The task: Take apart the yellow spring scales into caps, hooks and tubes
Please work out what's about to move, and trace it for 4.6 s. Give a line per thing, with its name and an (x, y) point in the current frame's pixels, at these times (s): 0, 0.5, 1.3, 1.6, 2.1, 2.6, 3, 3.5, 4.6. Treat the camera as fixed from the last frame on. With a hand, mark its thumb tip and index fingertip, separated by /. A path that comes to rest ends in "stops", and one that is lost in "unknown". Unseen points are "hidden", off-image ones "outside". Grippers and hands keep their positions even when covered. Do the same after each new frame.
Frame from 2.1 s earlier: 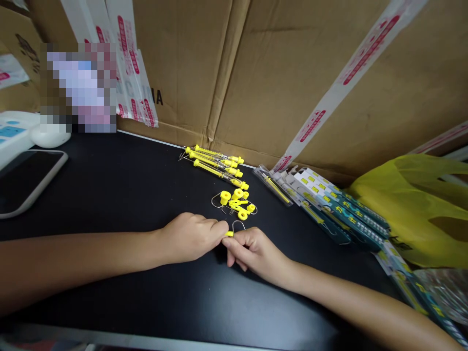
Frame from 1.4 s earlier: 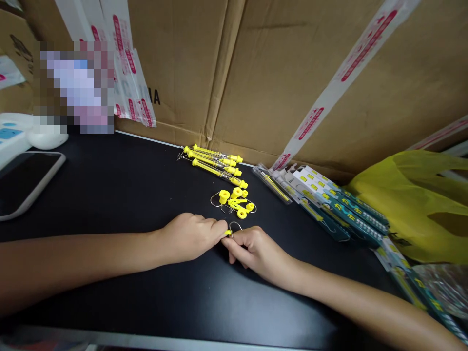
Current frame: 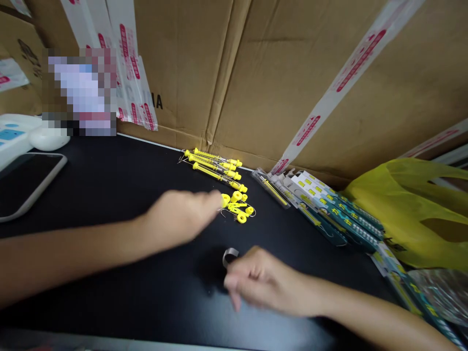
yellow spring scale tube: (214, 226) (212, 218) (211, 226) (212, 228) (218, 216) (225, 205) (217, 220) (218, 223) (221, 207)
metal wire hanging loop: (230, 256) (238, 217) (238, 211) hidden hidden hidden hidden hidden hidden
yellow end cap: hidden hidden hidden hidden hidden (214, 200) (228, 221) (232, 226) (229, 214)
left hand: (216, 206)/(209, 211) (218, 218)/(209, 220) (219, 228)/(211, 228) (220, 230)/(212, 230) (223, 242)/(222, 237) (207, 199)/(212, 197) (218, 219)/(219, 218) (219, 225)/(220, 222) (217, 210)/(218, 209)
right hand: (226, 279)/(238, 316) (234, 227)/(245, 242) (238, 211)/(250, 221) (242, 208)/(248, 218) (227, 242)/(234, 257) (244, 210)/(243, 229) (239, 218)/(239, 234) (231, 233)/(231, 224) (232, 217)/(232, 208)

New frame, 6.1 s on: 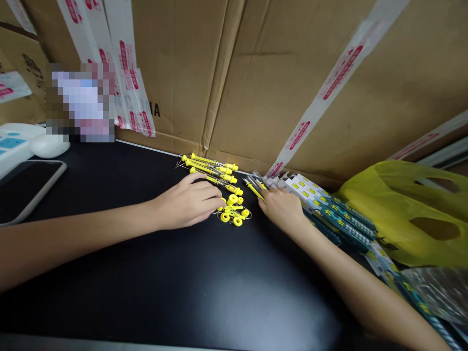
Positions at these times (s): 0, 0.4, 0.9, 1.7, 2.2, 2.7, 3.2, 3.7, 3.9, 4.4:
yellow spring scale with hook: (216, 180) (221, 183) (212, 172) (195, 216) (186, 228) (188, 226) (191, 229) (186, 234) (185, 231) (185, 230)
yellow spring scale with hook: (211, 171) (211, 171) (216, 170) (203, 187) stops
small yellow screw cap: hidden hidden hidden (235, 222) (228, 234) (228, 236) (228, 244) (226, 244) (225, 239) (226, 236)
left hand: (213, 208)/(223, 207) (220, 191)/(231, 184) (219, 179)/(223, 173) (209, 224)/(219, 212) (212, 239)/(222, 224) (211, 237)/(224, 224) (208, 238)/(222, 234) (204, 236)/(218, 232) (204, 237)/(218, 227) (210, 242)/(218, 227)
right hand: (262, 198)/(266, 199) (259, 198)/(265, 198) (258, 198)/(263, 200) (236, 219)/(238, 233) (226, 235)/(233, 245) (224, 243)/(230, 244) (221, 251)/(233, 250) (222, 250)/(230, 249) (221, 247)/(228, 244) (223, 244)/(230, 242)

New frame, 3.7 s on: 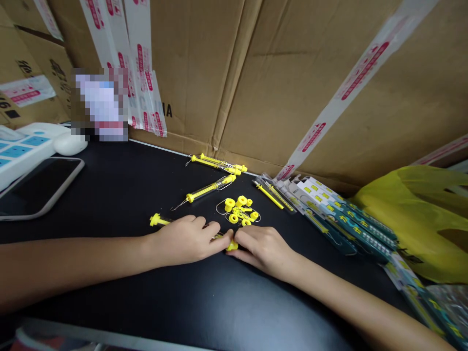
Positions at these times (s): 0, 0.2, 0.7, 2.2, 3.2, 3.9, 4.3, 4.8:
small yellow screw cap: (234, 246) (234, 241) stops
left hand: (212, 236)/(226, 233) (212, 237)/(226, 228) (218, 243)/(226, 228) (217, 237)/(215, 231) (219, 240)/(213, 232) (218, 241)/(217, 231) stops
right hand: (230, 251)/(239, 251) (229, 249)/(237, 245) (231, 245)/(238, 243) (230, 244)/(235, 240) (235, 241)/(235, 240) (232, 244)/(234, 241) (232, 252)/(236, 240) (234, 243)/(233, 239)

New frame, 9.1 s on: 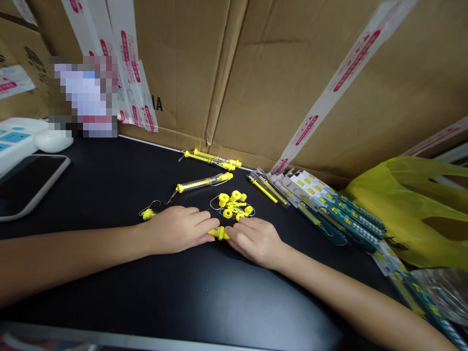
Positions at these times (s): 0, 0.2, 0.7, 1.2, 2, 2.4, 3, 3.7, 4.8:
right hand: (228, 236)/(227, 233) (224, 246)/(228, 230) (226, 236)/(228, 231) (225, 239)/(230, 232) (223, 241)/(228, 232) (226, 235)/(227, 232) (223, 238)/(227, 231) stops

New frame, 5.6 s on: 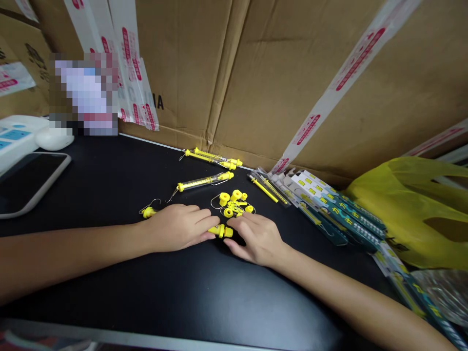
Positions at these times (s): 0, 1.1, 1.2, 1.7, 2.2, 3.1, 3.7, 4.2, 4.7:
small yellow screw cap: (229, 232) (231, 233) (231, 233) (248, 206) (252, 199) stops
left hand: (214, 234)/(214, 224) (213, 234)/(214, 224) (213, 233)/(214, 224) (212, 232)/(215, 221) (211, 230)/(215, 219) (208, 231)/(208, 228) (206, 221)/(225, 215) (210, 224)/(226, 209) (212, 231)/(220, 216)
right hand: (225, 239)/(228, 229) (223, 236)/(227, 229) (224, 236)/(228, 231) (242, 209)/(249, 206) (250, 200)/(251, 199) (224, 243)/(220, 231) (227, 231)/(237, 222) (225, 238)/(223, 240) (224, 246)/(221, 245)

